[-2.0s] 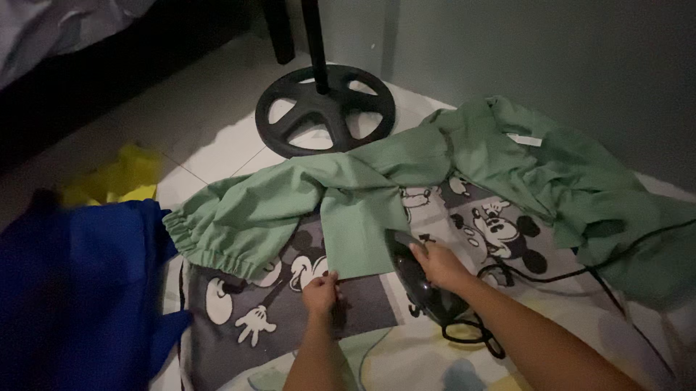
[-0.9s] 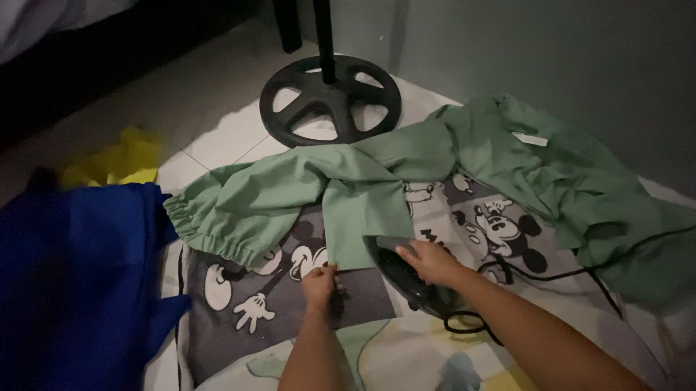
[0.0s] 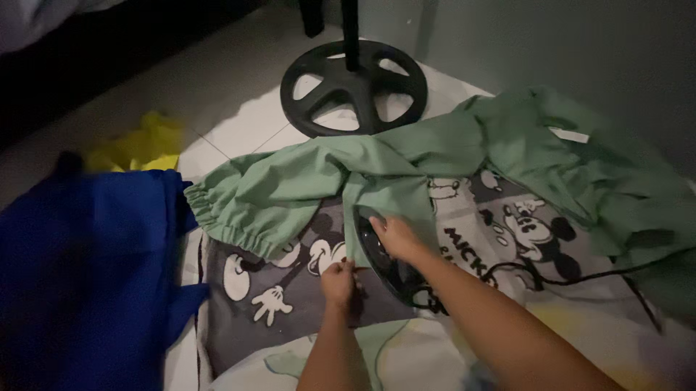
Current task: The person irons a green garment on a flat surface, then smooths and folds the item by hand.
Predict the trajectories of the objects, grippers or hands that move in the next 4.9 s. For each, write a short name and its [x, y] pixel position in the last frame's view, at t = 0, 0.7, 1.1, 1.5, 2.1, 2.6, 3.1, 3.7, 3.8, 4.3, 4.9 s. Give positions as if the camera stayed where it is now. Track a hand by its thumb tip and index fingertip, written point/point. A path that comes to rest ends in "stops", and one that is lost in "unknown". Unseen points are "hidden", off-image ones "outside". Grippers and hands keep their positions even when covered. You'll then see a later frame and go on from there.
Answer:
black clothes iron: [385, 255] [391, 275] [387, 284] [385, 285] [384, 264] [396, 282] [414, 266] [412, 251] [414, 259] [428, 264] [440, 236]
left hand: [350, 261]/[354, 270] [346, 260]/[347, 269] [337, 260]/[345, 267] [334, 263]/[343, 269] [334, 263]/[341, 267] [339, 255]/[344, 257] [354, 260]/[349, 265] stops
right hand: [371, 219]/[385, 234] [379, 243]/[394, 253] [377, 250]/[393, 260] [374, 252]/[389, 263] [368, 223]/[384, 232] [391, 246]/[401, 261] [405, 226]/[419, 237] [403, 214]/[415, 232] [406, 220]/[419, 234] [418, 227]/[433, 237] [431, 199]/[442, 211]

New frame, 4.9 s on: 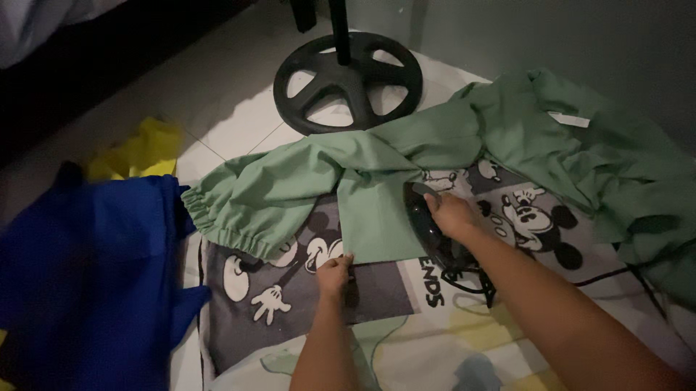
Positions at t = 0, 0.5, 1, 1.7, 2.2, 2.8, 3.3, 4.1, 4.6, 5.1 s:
black clothes iron: [437, 228] [420, 231] [397, 235] [393, 235] [400, 258] [409, 217] [410, 231] [406, 258] [414, 256] [430, 240]
right hand: [426, 191]/[439, 203] [410, 232]/[415, 207] [394, 232]/[400, 221] [393, 231]/[395, 218] [402, 257]/[405, 245] [407, 211]/[422, 205] [414, 228]/[418, 215] [415, 260]/[422, 251] [421, 254]/[422, 242] [429, 231]/[439, 217]

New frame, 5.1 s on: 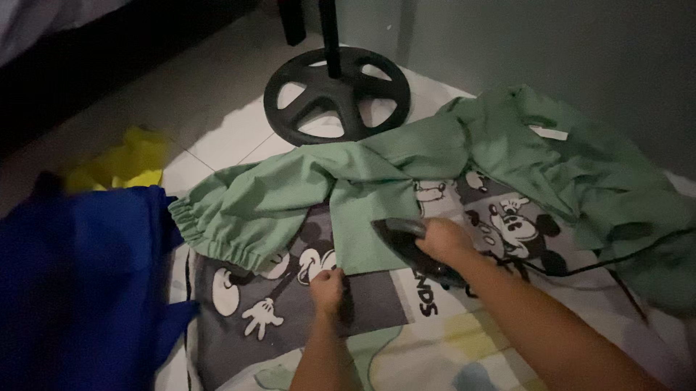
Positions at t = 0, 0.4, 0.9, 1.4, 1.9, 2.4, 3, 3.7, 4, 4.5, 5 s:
black clothes iron: [420, 251] [408, 222] [408, 214] [418, 256] [377, 264] [404, 269] [389, 233] [414, 258] [446, 261] [537, 206] [526, 229]
left hand: [339, 273]/[340, 279] [338, 274]/[339, 280] [337, 272]/[338, 280] [336, 273]/[338, 281] [336, 272]/[336, 279] [338, 271]/[338, 278] [338, 270]/[338, 278] [356, 262]/[349, 271] [381, 254]/[374, 254] [337, 256]/[326, 259] [360, 236]/[319, 231]
right hand: [419, 242]/[428, 228] [409, 215]/[413, 198] [407, 213]/[417, 206] [426, 255]/[425, 242] [379, 262]/[380, 249] [408, 266]/[406, 253] [389, 230]/[400, 223] [413, 253]/[416, 240] [437, 249]/[443, 237] [522, 234]/[520, 222] [511, 257]/[511, 256]

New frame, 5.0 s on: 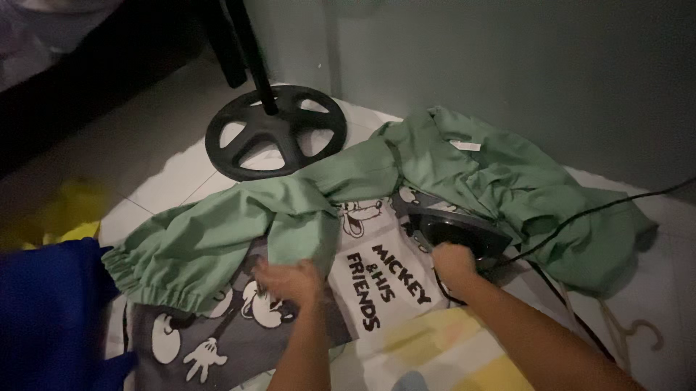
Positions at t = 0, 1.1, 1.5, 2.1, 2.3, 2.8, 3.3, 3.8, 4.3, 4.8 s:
green elastic-waist pants: [264, 219] [268, 208] [266, 209] [254, 225] [248, 227] stops
left hand: [301, 261]/[258, 261] [373, 192]/[364, 166] [370, 190]/[361, 173] [361, 201]/[338, 197] [348, 227]/[329, 209] [324, 238]/[318, 227] [306, 247]/[299, 230] [330, 264]/[318, 250] [317, 254]/[315, 250] [312, 246]/[306, 236]
right hand: [448, 263]/[449, 262] [373, 176]/[398, 153] [375, 179]/[384, 174] [367, 197]/[354, 200] [347, 243]/[341, 220] [360, 240]/[386, 215] [360, 234]/[370, 214] [374, 238]/[378, 230] [373, 227]/[377, 219] [377, 217]/[387, 219]

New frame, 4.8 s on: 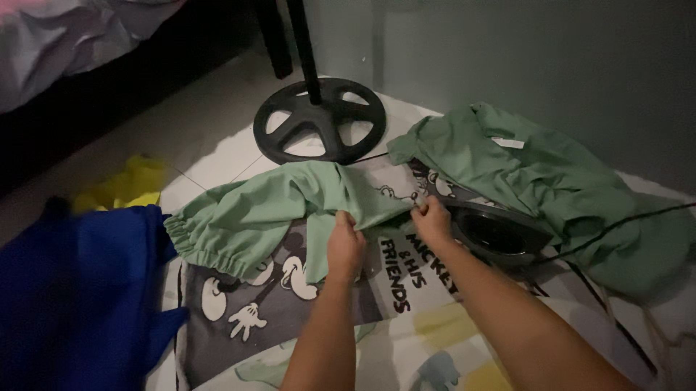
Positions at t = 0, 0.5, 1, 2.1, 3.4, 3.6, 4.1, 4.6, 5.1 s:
green elastic-waist pants: [294, 211] [297, 212] [303, 215] [314, 210] [350, 177] [352, 196] [355, 221] [346, 221] [348, 214]
left hand: [354, 230]/[349, 220] [352, 225]/[347, 216] [318, 270]/[306, 273] [369, 219]/[343, 201] [325, 161]/[317, 160] [362, 216]/[357, 208] [289, 267]/[265, 259] [279, 271]/[247, 273] [245, 233]/[232, 238]
right hand: [415, 210]/[425, 212] [432, 200]/[433, 193] [385, 252]/[377, 233] [439, 194]/[448, 194] [527, 84]/[558, 75] [555, 77]/[574, 63] [556, 135]/[544, 119] [500, 150]/[482, 144] [485, 145]/[484, 139]

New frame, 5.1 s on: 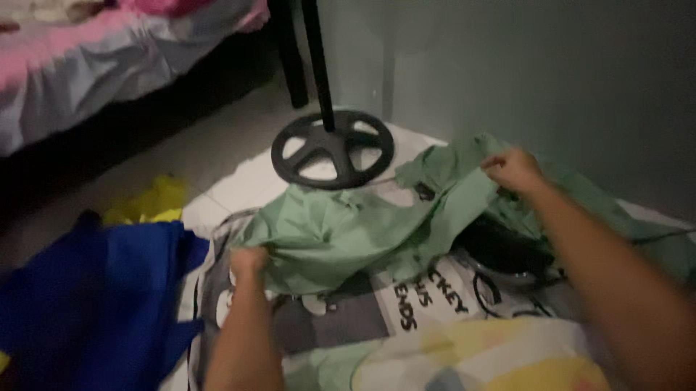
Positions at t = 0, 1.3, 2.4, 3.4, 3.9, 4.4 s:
green elastic-waist pants: [359, 234] [359, 242] [376, 244] [361, 223] [355, 222] [355, 235]
left hand: [261, 250]/[248, 254] [253, 249]/[249, 254] [243, 287]/[244, 288] [166, 207]/[159, 199] [156, 218]/[145, 198] [151, 224]/[142, 228]
right hand: [488, 172]/[486, 166] [478, 187]/[482, 182] [534, 189]/[531, 178] [552, 172]/[558, 163] [543, 170]/[555, 162] [544, 168]/[549, 167]

